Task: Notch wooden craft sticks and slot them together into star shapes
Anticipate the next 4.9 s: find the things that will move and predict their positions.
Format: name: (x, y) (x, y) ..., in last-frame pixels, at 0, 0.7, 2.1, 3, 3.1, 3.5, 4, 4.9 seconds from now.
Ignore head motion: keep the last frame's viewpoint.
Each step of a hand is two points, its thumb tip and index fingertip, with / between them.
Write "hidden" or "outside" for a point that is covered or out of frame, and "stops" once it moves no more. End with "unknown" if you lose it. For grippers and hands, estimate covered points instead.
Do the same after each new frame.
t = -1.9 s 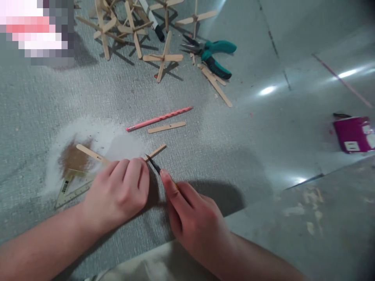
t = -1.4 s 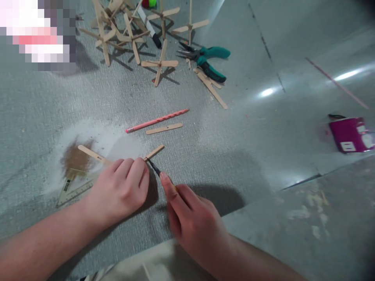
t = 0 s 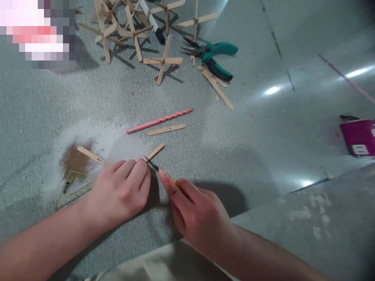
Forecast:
yellow and black utility knife: (168, 177) (170, 180) (171, 187) stops
left hand: (143, 170)/(142, 181) (144, 170)/(142, 182) (138, 167)/(139, 166) (141, 170)/(144, 164) stops
right hand: (175, 195)/(160, 167) (178, 197)/(163, 171) (177, 205)/(167, 177) (177, 205)/(168, 175) (177, 206)/(168, 176) stops

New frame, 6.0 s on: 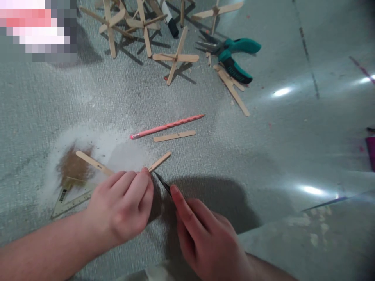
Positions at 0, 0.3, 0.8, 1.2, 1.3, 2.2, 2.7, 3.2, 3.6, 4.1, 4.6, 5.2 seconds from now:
yellow and black utility knife: (174, 198) (175, 199) (174, 199) (176, 196) (176, 195) (176, 193) (177, 194) (176, 189) (178, 192) (179, 195) (178, 191) (183, 205)
left hand: (148, 177)/(148, 182) (147, 179)/(149, 179) (147, 178)/(149, 179) (150, 180)/(149, 185) (150, 180)/(149, 184) (148, 182)/(145, 193) (148, 181)/(146, 187) (145, 177)/(143, 181) (140, 175)/(140, 183) (142, 176)/(139, 188) (144, 174)/(139, 183) (142, 176)/(139, 182)
right hand: (184, 218)/(177, 188) (183, 219)/(176, 189) (183, 219)/(175, 189) (181, 213)/(171, 180) (181, 213)/(172, 180) (183, 210)/(173, 182) (182, 213)/(174, 185) (181, 207)/(164, 179) (182, 209)/(167, 182) (186, 212)/(168, 186) (184, 205)/(164, 179) (187, 219)/(177, 190)

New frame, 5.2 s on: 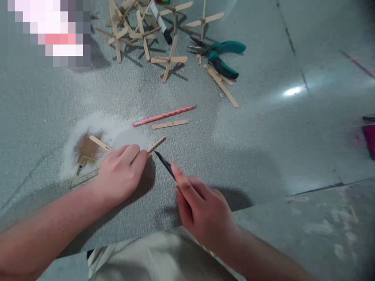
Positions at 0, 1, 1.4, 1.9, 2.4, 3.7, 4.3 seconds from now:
yellow and black utility knife: (175, 176) (169, 176) (169, 176) (171, 176) (171, 178) (170, 174) (171, 169)
left hand: (142, 156)/(140, 162) (145, 157)/(142, 162) (145, 158)/(143, 161) (145, 158)/(144, 164) (145, 159)/(146, 162) (143, 156)/(142, 157) (138, 154)/(143, 152)
right hand: (179, 188)/(169, 164) (173, 187)/(163, 162) (172, 186)/(163, 160) (178, 190)/(168, 163) (177, 190)/(166, 163) (174, 185)/(162, 162) (174, 184)/(162, 162)

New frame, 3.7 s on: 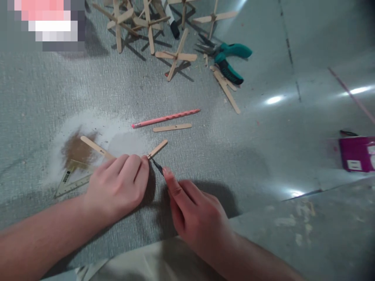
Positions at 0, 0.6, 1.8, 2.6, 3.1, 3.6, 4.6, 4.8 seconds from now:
yellow and black utility knife: (172, 183) (176, 179) (174, 182) (172, 187) (175, 192) (205, 182) (199, 169) (201, 165)
notched wooden craft stick: (150, 155) (152, 154) (152, 154) (152, 155) (149, 154) (157, 156) (166, 174) (167, 179)
left hand: (143, 162)/(141, 163) (138, 160)/(143, 157) (144, 162)/(139, 175) (142, 160)/(138, 172) (142, 159)/(136, 169) (148, 160)/(151, 160) (155, 180)/(158, 179) (156, 185)/(158, 184)
right hand: (176, 195)/(164, 170) (176, 194)/(164, 169) (176, 193)/(162, 166) (171, 192)/(161, 167) (177, 196)/(169, 169) (193, 187)/(200, 157) (180, 176)/(192, 153) (179, 175)/(192, 152)

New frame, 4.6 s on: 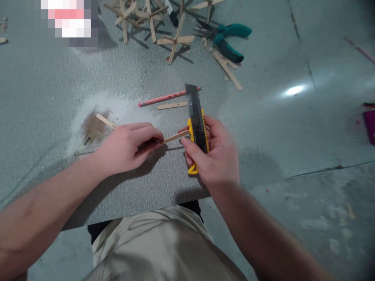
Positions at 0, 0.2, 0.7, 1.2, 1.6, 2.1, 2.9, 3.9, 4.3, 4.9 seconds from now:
yellow and black utility knife: (197, 130) (198, 125) (197, 125) (182, 167) (173, 165) (173, 167) (202, 119) (214, 105) (206, 127) (221, 116)
notched wooden craft stick: (168, 140) (170, 143) (168, 142) (153, 141) (153, 141) (153, 141) (152, 131) (148, 131) (137, 117) (86, 105)
left hand: (159, 144)/(161, 145) (159, 147)/(162, 148) (155, 146)/(159, 149) (147, 148)/(149, 149) (146, 148)/(149, 151) (145, 149)/(150, 147) (140, 136)/(148, 135) (138, 137)/(141, 137) (130, 124)/(125, 124) (90, 109)/(83, 104)
right hand: (181, 139)/(192, 121) (180, 140)/(191, 120) (178, 139)/(188, 127) (186, 181)/(179, 156) (179, 182)/(170, 154) (178, 181)/(168, 155) (196, 128)/(195, 115) (155, 135)/(152, 137) (197, 124)/(194, 113) (118, 131)/(118, 132)

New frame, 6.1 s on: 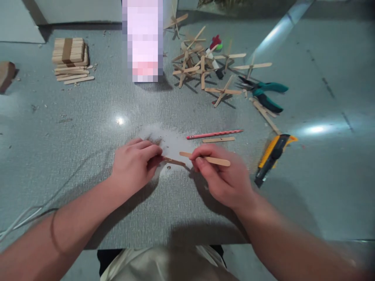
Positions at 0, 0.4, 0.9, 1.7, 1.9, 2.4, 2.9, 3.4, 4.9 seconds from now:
notched wooden craft stick: (166, 159) (168, 157) (169, 158) (172, 160) (172, 160) (173, 160) (173, 159) (173, 161) (174, 166)
notched wooden craft stick: (204, 158) (191, 174) (186, 173) (183, 168) (195, 168) (186, 176) (183, 176) (195, 171) (190, 163)
left hand: (163, 157)/(160, 159) (161, 158)/(165, 162) (161, 158)/(166, 163) (164, 163)/(168, 170) (166, 162)/(168, 170) (165, 162)/(169, 166) (166, 161)/(168, 164) (166, 162)/(167, 166) (169, 167)/(168, 167)
right hand: (195, 160)/(189, 162) (184, 171)/(181, 176) (183, 171)/(180, 178) (180, 166)/(180, 174) (189, 165)/(187, 170) (184, 172)/(183, 183) (182, 172)/(184, 187) (191, 166)/(184, 170) (183, 165)/(177, 166)

